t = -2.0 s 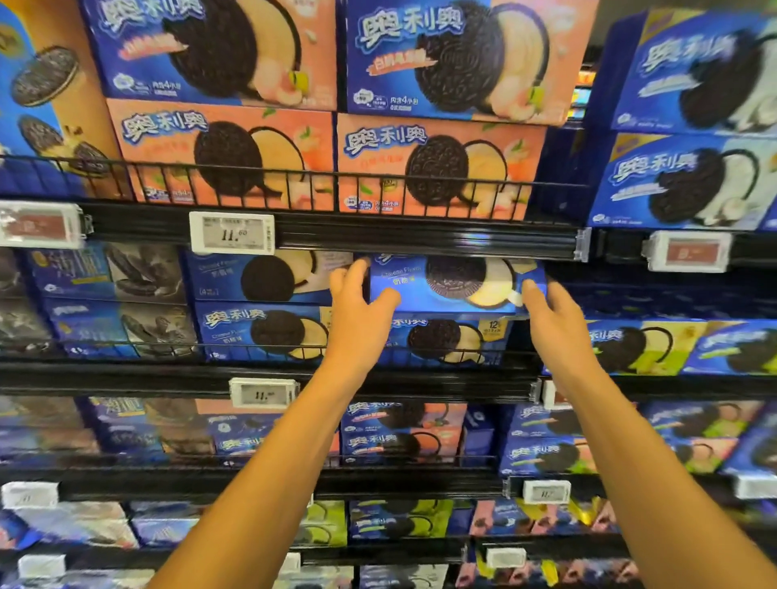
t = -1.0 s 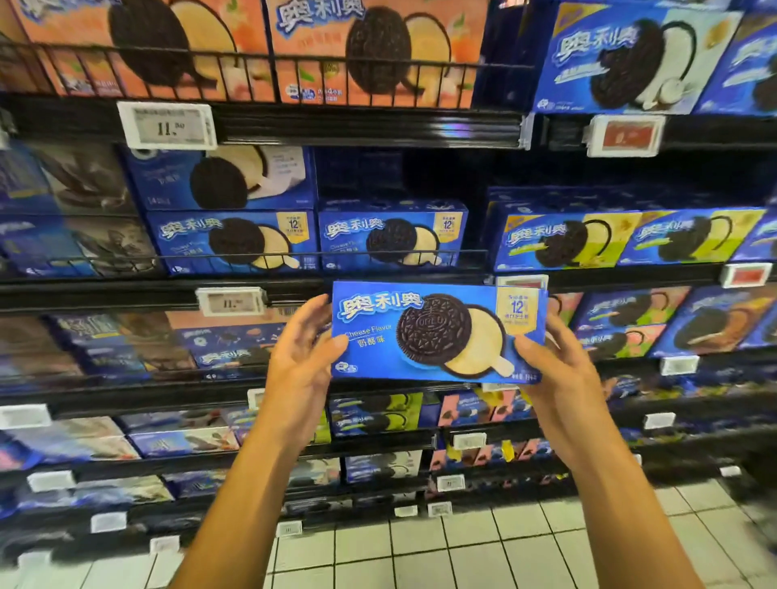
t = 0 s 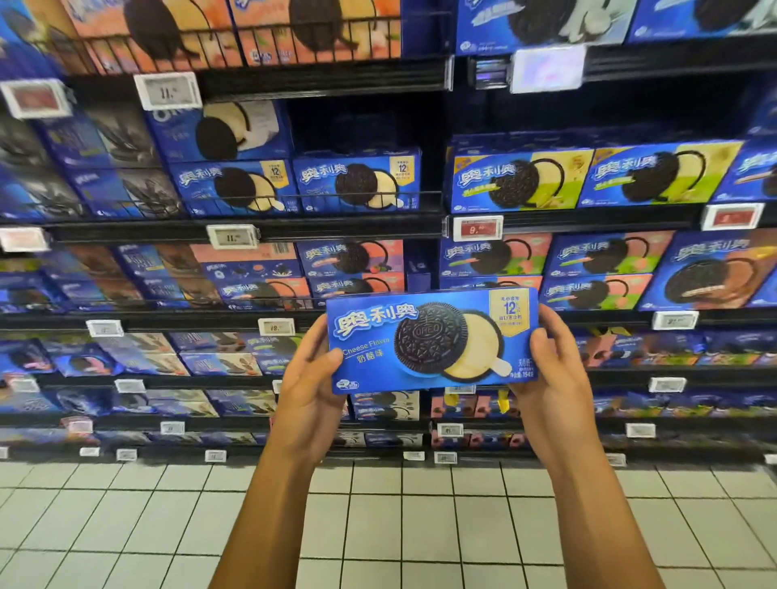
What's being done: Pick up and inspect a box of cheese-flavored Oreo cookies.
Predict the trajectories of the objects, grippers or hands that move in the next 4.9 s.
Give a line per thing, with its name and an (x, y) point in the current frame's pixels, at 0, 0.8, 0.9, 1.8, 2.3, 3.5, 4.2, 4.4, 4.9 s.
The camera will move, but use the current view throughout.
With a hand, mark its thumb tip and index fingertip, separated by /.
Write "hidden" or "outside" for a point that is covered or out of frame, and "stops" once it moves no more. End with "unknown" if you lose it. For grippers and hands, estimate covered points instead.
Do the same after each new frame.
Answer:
blue cheese-flavored Oreo box: (433, 340) (478, 338) (476, 340) (464, 330) (448, 327) (436, 341) (448, 345) (465, 343) (495, 322)
left hand: (342, 353)/(340, 314) (445, 336)/(445, 305) (468, 334)/(463, 303) (353, 319)/(364, 296) (354, 335)/(350, 304) (367, 363)/(381, 347) (383, 366)/(400, 363) (370, 338)/(391, 350) (374, 304)/(404, 298)
right hand: (539, 334)/(535, 308) (520, 367)/(509, 356) (506, 373)/(495, 369) (563, 355)/(564, 334) (563, 344)/(556, 311) (494, 348)/(490, 309) (516, 341)/(530, 283) (569, 318)/(566, 284) (603, 321)/(577, 314)

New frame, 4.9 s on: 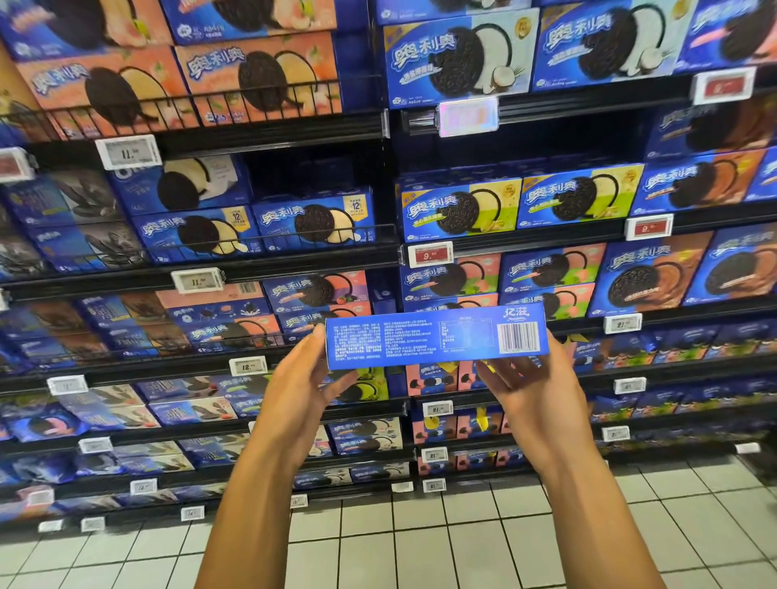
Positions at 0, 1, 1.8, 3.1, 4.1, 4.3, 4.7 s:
blue cheese-flavored Oreo box: (437, 336) (412, 336) (427, 321) (457, 348) (439, 334) (441, 335) (446, 330)
left hand: (325, 330)/(354, 323) (328, 352)/(312, 310) (343, 362)/(317, 298) (426, 362)/(420, 301) (351, 348)/(354, 309) (348, 346)/(346, 307) (333, 327)/(358, 319)
right hand: (531, 326)/(509, 323) (500, 351)/(497, 316) (506, 344)/(523, 300) (498, 351)/(486, 344) (517, 345)/(510, 336) (529, 338)/(514, 333) (562, 320)/(530, 307)

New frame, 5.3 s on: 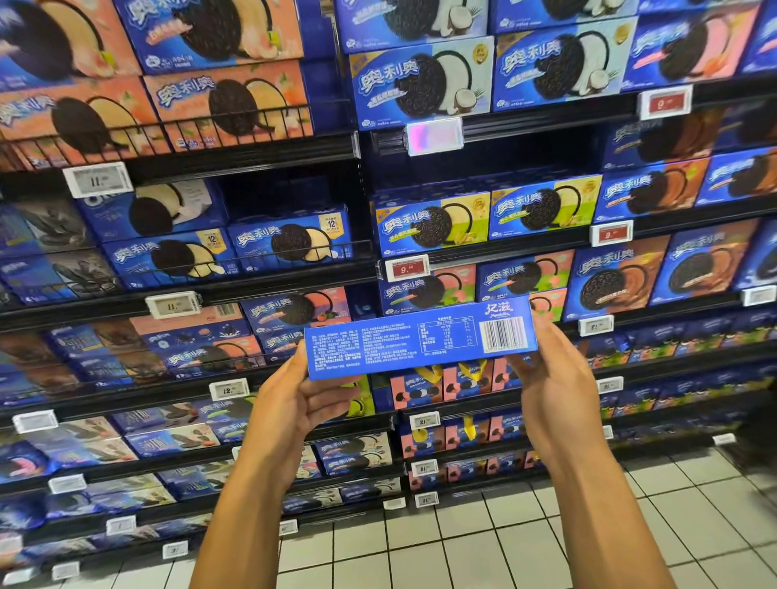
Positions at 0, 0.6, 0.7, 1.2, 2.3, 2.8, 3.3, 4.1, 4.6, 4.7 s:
blue cheese-flavored Oreo box: (421, 339) (421, 339) (423, 339) (424, 333) (420, 315) (394, 316) (384, 324) (429, 333) (436, 346) (440, 349)
left hand: (304, 345)/(341, 348) (299, 327)/(337, 360) (303, 326)/(340, 357) (306, 325)/(342, 323) (325, 335)/(320, 296) (340, 344)/(352, 329) (328, 349)/(330, 334) (352, 370)/(323, 321) (369, 374)/(336, 318) (385, 376)/(353, 322)
right hand: (533, 322)/(505, 310) (527, 324)/(505, 316) (528, 324)/(506, 316) (536, 320)/(505, 301) (526, 324)/(508, 303) (437, 339)/(448, 297) (428, 346)/(441, 303) (517, 338)/(508, 330) (528, 340)/(503, 324) (526, 345)/(496, 327)

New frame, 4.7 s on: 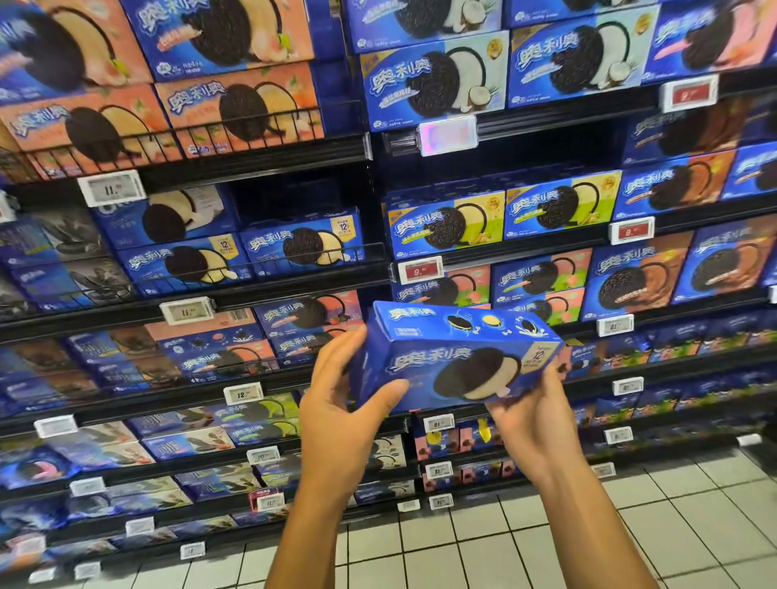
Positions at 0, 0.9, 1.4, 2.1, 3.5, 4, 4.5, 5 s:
blue cheese-flavored Oreo box: (459, 356) (447, 352) (418, 340) (423, 339) (402, 307) (360, 294) (364, 306) (380, 304)
left hand: (404, 386)/(371, 329) (460, 419)/(416, 323) (339, 335)/(341, 298) (307, 330)/(333, 324) (323, 318)/(290, 278) (332, 281)/(344, 264) (256, 307)/(297, 287) (251, 301)/(298, 286)
right hand: (548, 350)/(516, 331) (492, 374)/(470, 367) (502, 360)/(472, 374) (515, 347)/(496, 346) (479, 319)/(490, 283) (383, 339)/(364, 299) (476, 277)/(464, 247) (480, 286)/(477, 248)

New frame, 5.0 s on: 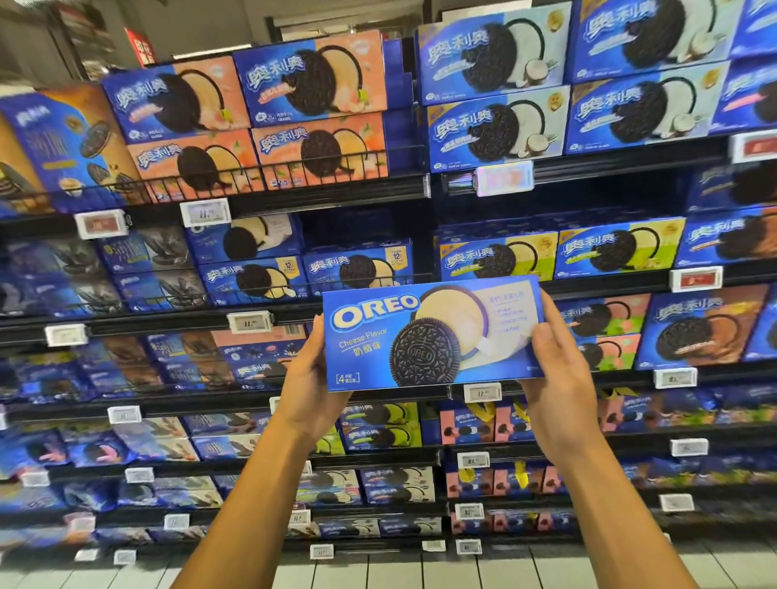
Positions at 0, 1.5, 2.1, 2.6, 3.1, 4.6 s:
blue cheese-flavored Oreo box: (433, 334) (412, 328) (400, 315) (346, 278) (348, 239) (351, 226)
left hand: (318, 321)/(358, 311) (396, 312)/(419, 300) (321, 329)/(322, 320) (288, 292)/(284, 285) (304, 247)/(307, 241) (292, 305)/(294, 297)
right hand: (533, 326)/(531, 289) (412, 342)/(425, 297) (479, 306)/(450, 295) (417, 273)/(411, 265) (401, 234)/(417, 224) (405, 276)/(402, 266)

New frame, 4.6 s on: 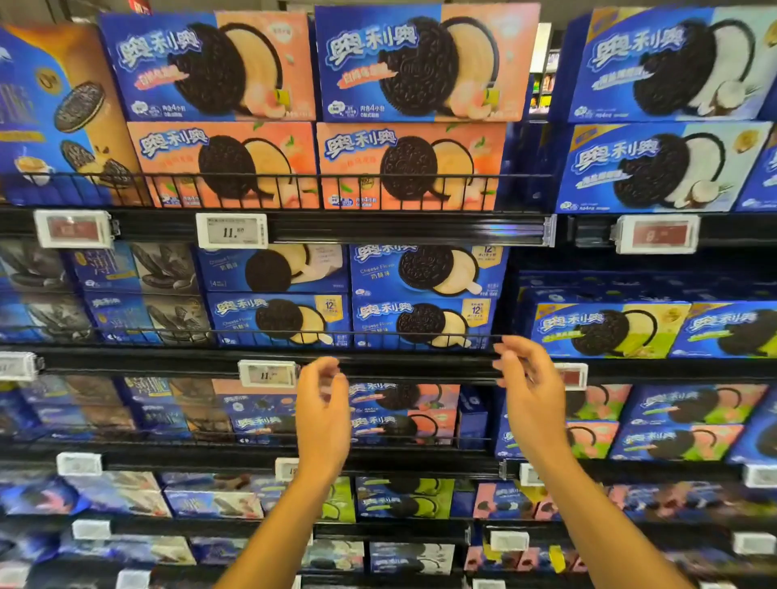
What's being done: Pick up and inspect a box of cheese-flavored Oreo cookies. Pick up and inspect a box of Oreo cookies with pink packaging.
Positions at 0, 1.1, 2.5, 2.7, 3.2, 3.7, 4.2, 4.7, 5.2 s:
pink and blue berry Oreo box: (401, 396) (401, 405) (515, 585) (545, 588) outside outside outside outside outside
left hand: (339, 369)/(343, 359) (355, 425)/(346, 400) outside/(372, 587) outside outside outside outside outside outside
right hand: (506, 350)/(501, 335) (445, 417)/(452, 399) outside/(618, 539) outside/(648, 539) outside/(691, 557) (693, 584)/(675, 533) outside/(548, 583) outside/(547, 577) outside/(631, 535)

